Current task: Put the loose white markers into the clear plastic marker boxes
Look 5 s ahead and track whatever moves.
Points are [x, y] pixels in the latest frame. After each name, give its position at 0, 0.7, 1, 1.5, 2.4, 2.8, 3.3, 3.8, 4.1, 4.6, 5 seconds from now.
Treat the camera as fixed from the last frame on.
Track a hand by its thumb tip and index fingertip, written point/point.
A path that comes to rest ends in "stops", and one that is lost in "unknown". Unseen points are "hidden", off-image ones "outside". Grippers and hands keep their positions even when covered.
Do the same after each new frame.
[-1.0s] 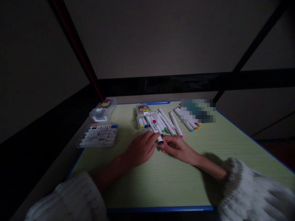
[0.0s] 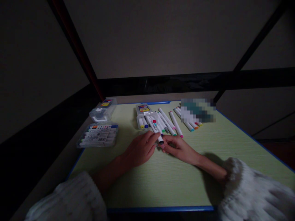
white marker with black cap: [155, 130] [155, 130] [155, 130] [153, 129] [152, 126] [151, 124] [151, 123] stops
left hand: [154, 145]/[161, 135] [154, 145]/[161, 135] [154, 145]/[161, 135] [153, 143]/[159, 134] [151, 141]/[157, 127] [151, 140]/[155, 123] [151, 140]/[154, 122] stops
right hand: [160, 146]/[164, 151] [160, 146]/[164, 151] [160, 146]/[164, 152] [159, 146]/[162, 151] [161, 144]/[158, 138] [161, 144]/[157, 131] [160, 146]/[154, 128] [159, 146]/[154, 127] stops

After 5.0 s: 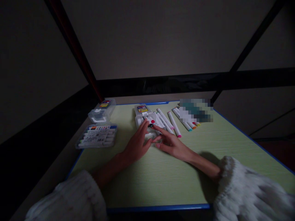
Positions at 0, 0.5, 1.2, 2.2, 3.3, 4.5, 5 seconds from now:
left hand: [150, 139]/[151, 121] [150, 139]/[152, 121] [150, 137]/[149, 119] [149, 136]/[153, 121] [149, 136]/[149, 119] [149, 135]/[150, 119] [145, 130]/[148, 125]
right hand: [155, 146]/[152, 126] [155, 144]/[152, 125] [154, 143]/[151, 126] [154, 144]/[147, 138] [154, 144]/[147, 137] [155, 144]/[148, 136] [155, 143]/[150, 135]

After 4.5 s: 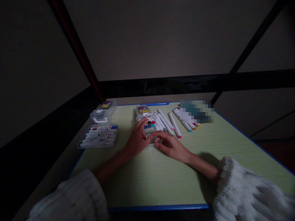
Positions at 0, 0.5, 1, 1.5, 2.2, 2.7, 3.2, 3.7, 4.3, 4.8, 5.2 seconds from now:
white marker with orange cap: [185, 119] [185, 119] [185, 119] [185, 119] [185, 119] [185, 119] [185, 119] [181, 120] [181, 123] stops
white marker with teal cap: [182, 121] [182, 121] [182, 121] [182, 121] [182, 121] [182, 121] [182, 121] [178, 122] [176, 123] stops
left hand: [150, 135]/[150, 120] [145, 131]/[149, 126] [145, 133]/[146, 138] [145, 136]/[140, 141] [145, 137]/[140, 142] [145, 137]/[140, 142] [144, 138]/[139, 144] [143, 138]/[138, 143] [143, 139]/[137, 144] stops
right hand: [155, 144]/[149, 136] [155, 144]/[151, 136] [157, 144]/[152, 138] [157, 144]/[152, 140] [161, 138]/[162, 142] [165, 132]/[176, 142] [183, 123]/[186, 128] [189, 126]/[195, 126] [185, 128]/[192, 130] [183, 129]/[191, 132] [183, 129]/[190, 133]

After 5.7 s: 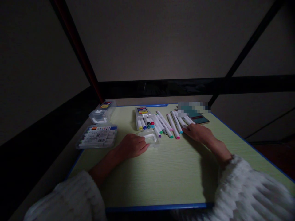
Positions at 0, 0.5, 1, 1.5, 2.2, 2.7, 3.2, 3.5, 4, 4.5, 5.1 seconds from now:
white marker with orange cap: [183, 122] [182, 122] [181, 121] [179, 118] [174, 110] [165, 119] [162, 125] [162, 126] [161, 129] stops
left hand: [149, 144]/[141, 148] [150, 146]/[142, 150] [150, 146]/[142, 151] [150, 146]/[142, 150] [148, 143]/[145, 146] [144, 133]/[140, 120] [144, 132]/[142, 119] [144, 132]/[144, 122] [147, 133]/[147, 132] stops
right hand: [183, 129]/[190, 133] [183, 129]/[189, 133] [183, 128]/[189, 133] [182, 126]/[188, 131] [180, 123]/[185, 127] [177, 125]/[181, 127] [175, 128]/[179, 129] [175, 128]/[179, 130] [175, 129]/[178, 130] [174, 130]/[178, 131] [176, 131]/[180, 132]

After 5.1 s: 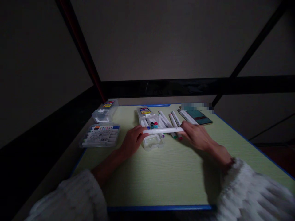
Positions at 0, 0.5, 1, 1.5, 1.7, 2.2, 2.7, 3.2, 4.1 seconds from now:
left hand: [147, 132]/[148, 133] [148, 132]/[148, 133] [146, 132]/[147, 134] [147, 132]/[148, 132] [147, 132]/[148, 134] [148, 133]/[145, 140] [150, 134]/[151, 138] [153, 137]/[154, 139] [153, 137]/[153, 139]
right hand: [178, 132]/[182, 133] [178, 133]/[182, 135] [180, 133]/[184, 136] [180, 135]/[183, 137] [180, 135]/[184, 137] [182, 134]/[185, 138] [179, 132]/[183, 140] stops

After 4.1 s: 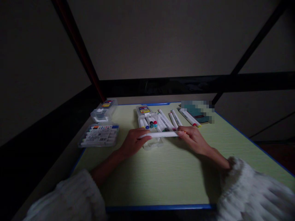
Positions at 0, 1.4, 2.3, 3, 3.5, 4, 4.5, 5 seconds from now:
white marker with orange cap: [162, 134] [167, 135] [167, 135] [169, 133] [169, 134] [168, 128] [165, 128] [162, 127]
left hand: [151, 136]/[152, 138] [151, 135]/[149, 143] [153, 138]/[152, 143] [152, 139]/[152, 137] [147, 136]/[150, 130] [145, 135]/[150, 132] [147, 138]/[156, 132] [147, 139]/[158, 132]
right hand: [176, 132]/[182, 141] [167, 140]/[165, 132] [167, 137]/[163, 133] [169, 134]/[167, 131] [174, 134]/[168, 131] [173, 132]/[168, 127] [169, 133]/[164, 127] [167, 133]/[160, 125]

